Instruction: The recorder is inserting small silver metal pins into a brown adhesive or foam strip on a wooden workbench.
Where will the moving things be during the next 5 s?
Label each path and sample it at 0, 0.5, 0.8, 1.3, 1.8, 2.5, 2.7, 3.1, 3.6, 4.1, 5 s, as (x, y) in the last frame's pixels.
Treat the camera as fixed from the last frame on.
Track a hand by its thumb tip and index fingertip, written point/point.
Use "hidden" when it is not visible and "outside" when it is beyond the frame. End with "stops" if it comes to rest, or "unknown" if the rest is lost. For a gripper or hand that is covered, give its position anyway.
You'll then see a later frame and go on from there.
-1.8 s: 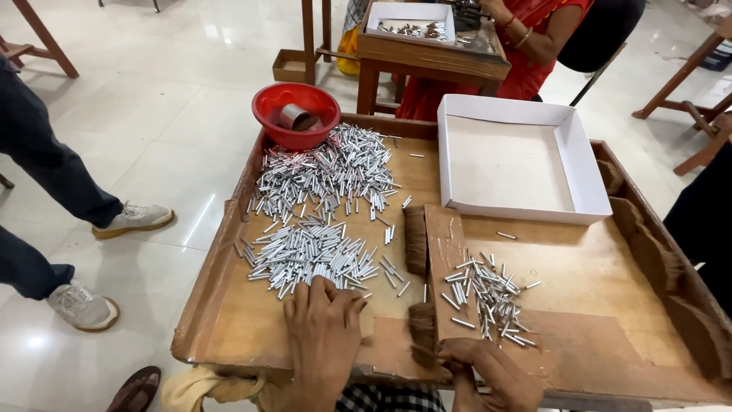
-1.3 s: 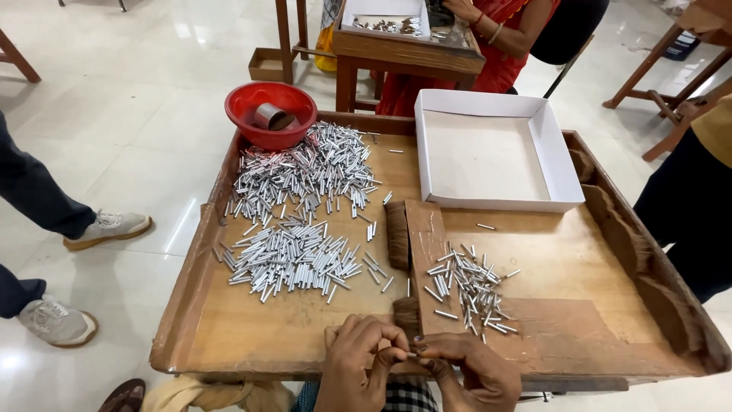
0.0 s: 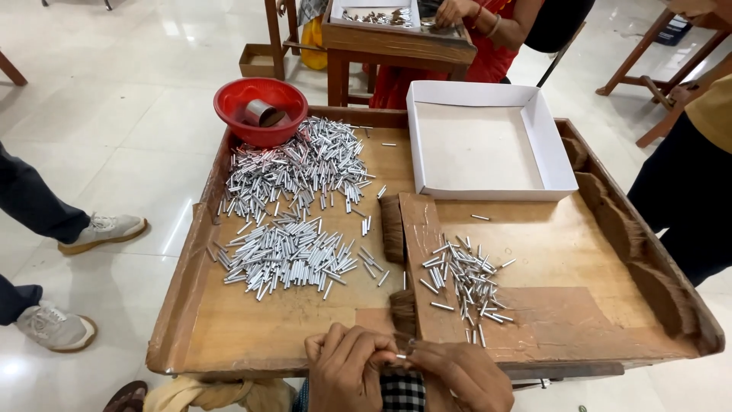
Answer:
small silver metal tube: (400, 357) (402, 391) hidden hidden hidden hidden hidden hidden hidden hidden hidden
small silver metal tube: hidden hidden hidden hidden hidden hidden hidden (396, 334) (404, 350) (394, 342) (395, 345)
tuft of brown bristles: hidden hidden hidden hidden hidden (400, 351) (408, 344) (407, 338) hidden hidden hidden
left hand: (391, 345)/(383, 348) (397, 373)/(391, 379) (391, 350)/(375, 305) (393, 323)/(393, 306) (404, 332)/(407, 330) (391, 344)/(389, 345) (353, 311)/(349, 306) (375, 334)/(373, 322) (394, 347)/(393, 349) (383, 338)/(380, 338) (381, 339)/(377, 343)
right hand: (426, 355)/(420, 347) (416, 401)/(414, 388) (433, 320)/(437, 302) (406, 323)/(407, 313) (425, 338)/(427, 330) (419, 350)/(411, 340) (422, 342)/(411, 334) (417, 346)/(415, 338) (429, 354)/(422, 344) (407, 356)/(404, 333) (407, 353)/(411, 335)

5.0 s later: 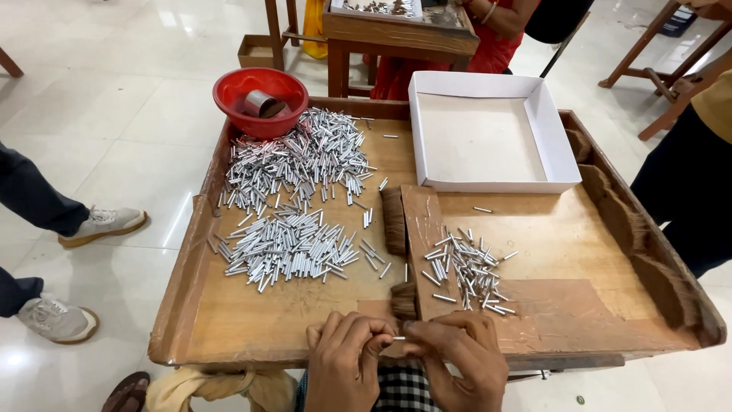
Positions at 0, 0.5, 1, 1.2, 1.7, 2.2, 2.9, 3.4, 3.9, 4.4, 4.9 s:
small silver metal tube: (398, 338) (405, 371) hidden hidden hidden hidden hidden hidden hidden hidden hidden
small silver metal tube: hidden hidden hidden hidden hidden hidden hidden (399, 321) (411, 340) (404, 337) (400, 339)
tuft of brown bristles: hidden hidden hidden hidden hidden (423, 334) (420, 330) (410, 325) hidden hidden hidden
left hand: (384, 331)/(380, 335) (396, 357)/(391, 365) (393, 333)/(374, 284) (392, 314)/(391, 281) (396, 310)/(404, 300) (406, 327)/(407, 329) (332, 272)/(330, 269) (389, 310)/(383, 310) (402, 334)/(397, 337) (398, 332)/(389, 332) (394, 332)/(385, 333)
right hand: (411, 345)/(415, 327) (427, 372)/(423, 368) (407, 310)/(404, 296) (408, 308)/(404, 283) (427, 328)/(430, 320) (442, 333)/(435, 326) (440, 323)/(426, 315) (425, 330)/(424, 324) (437, 344)/(428, 334) (424, 348)/(418, 330) (425, 348)/(410, 329)

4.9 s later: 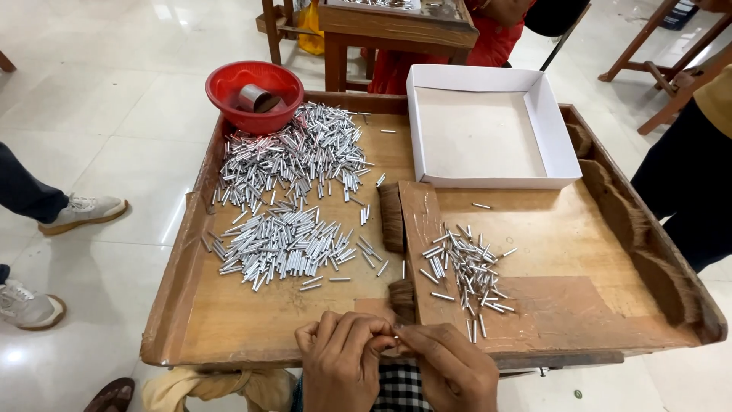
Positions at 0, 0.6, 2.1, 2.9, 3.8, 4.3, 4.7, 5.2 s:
small silver metal tube: (312, 280) (312, 280) (312, 280) (312, 280) (382, 323) (400, 340) (397, 335) (393, 333)
tuft of brown bristles: hidden hidden hidden (411, 336) (398, 326) hidden hidden hidden
left hand: (390, 331)/(380, 331) (376, 331)/(377, 333) (396, 316)/(394, 304) (397, 329)/(401, 330) (367, 315)/(364, 314) (395, 336)/(389, 338) (387, 331)/(380, 332) (383, 332)/(378, 333)
right hand: (421, 346)/(406, 327) (401, 352)/(414, 323) (417, 323)/(419, 313) (434, 332)/(430, 327) (410, 329)/(410, 324) (428, 340)/(424, 331) (418, 341)/(411, 328) (413, 336)/(401, 317)

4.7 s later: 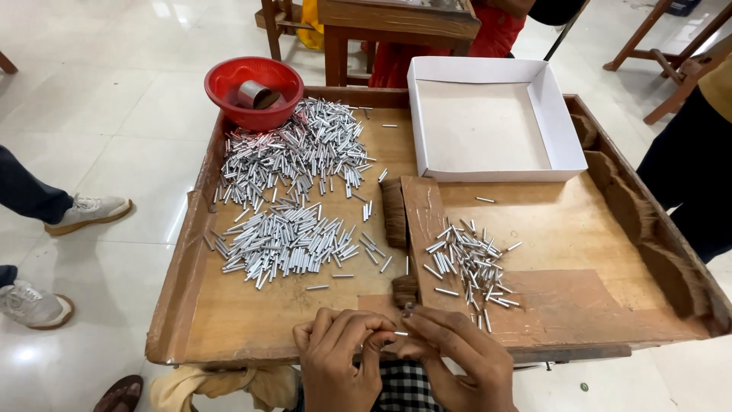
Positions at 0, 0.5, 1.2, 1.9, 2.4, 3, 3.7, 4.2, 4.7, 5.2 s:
small silver metal tube: (400, 333) (397, 331) (396, 339) (410, 359) hidden hidden hidden hidden hidden hidden
left hand: (390, 329)/(383, 330) (387, 330)/(381, 331) (390, 332)/(384, 334) (401, 347)/(397, 349) (394, 354)/(377, 293) (365, 291)/(373, 253) (364, 293)/(385, 253) (369, 294)/(390, 253) (369, 295)/(386, 255) (370, 297)/(388, 259)
right hand: (421, 339)/(414, 326) (416, 334)/(405, 315) (406, 338)/(411, 329) (425, 365)/(423, 361) (412, 342)/(415, 314) (415, 334)/(407, 292) (421, 324)/(416, 303) (418, 322)/(417, 305) (429, 317)/(423, 305) (437, 318)/(434, 302)

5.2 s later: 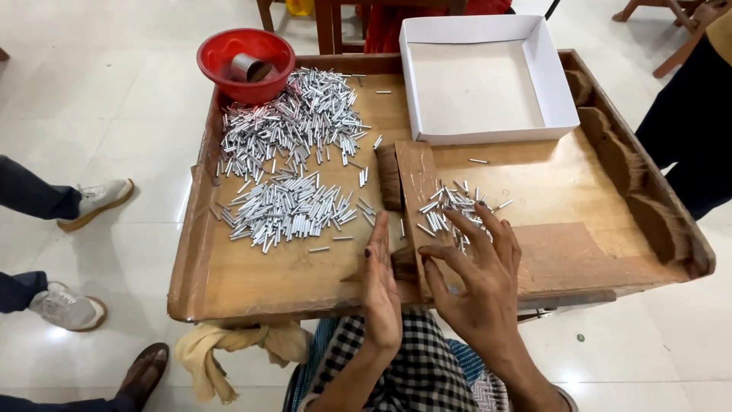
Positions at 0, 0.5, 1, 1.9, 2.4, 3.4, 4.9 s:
small silver metal tube: (319, 250) (319, 250) (319, 250) (319, 250) (319, 250) (406, 297) (395, 285)
tuft of brown bristles: hidden hidden hidden (417, 282) (412, 296) (416, 298) hidden
left hand: (363, 252)/(380, 217) (361, 253)/(378, 217) (391, 268)/(396, 247) (409, 281)/(406, 282) (402, 295)/(400, 290) (400, 292)/(396, 292) (387, 290)/(387, 285)
right hand: (427, 267)/(423, 252) (419, 267)/(419, 252) (410, 271)/(404, 256) (419, 288)/(417, 269) (419, 295)/(414, 284) (420, 293)/(420, 286) (409, 288)/(404, 282)

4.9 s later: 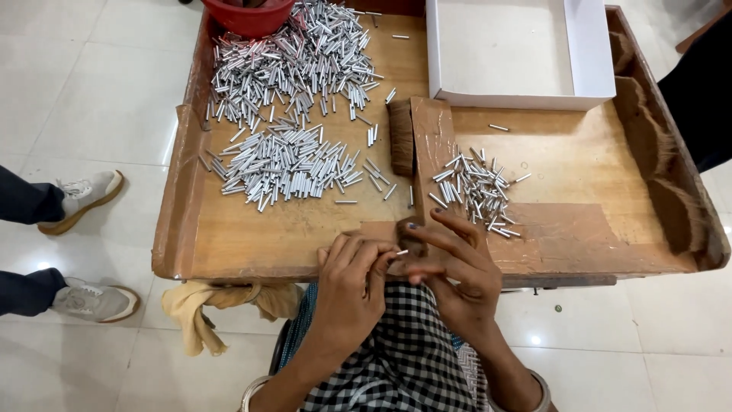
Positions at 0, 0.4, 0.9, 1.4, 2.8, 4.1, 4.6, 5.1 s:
small silver metal tube: (400, 253) (402, 263) (408, 271) (430, 250) hidden hidden hidden hidden
left hand: (391, 257)/(391, 252) (394, 258)/(395, 257) (392, 264)/(396, 269) (399, 267)/(402, 253) (406, 253)/(403, 250) (407, 258)/(402, 258) (396, 257)/(394, 258) (389, 255)/(387, 253)
right hand: (416, 258)/(412, 252) (413, 259)/(414, 254) (425, 274)/(422, 270) (447, 260)/(441, 258) (439, 253)/(429, 242) (429, 263)/(432, 256) (437, 262)/(428, 252) (424, 266)/(415, 251)

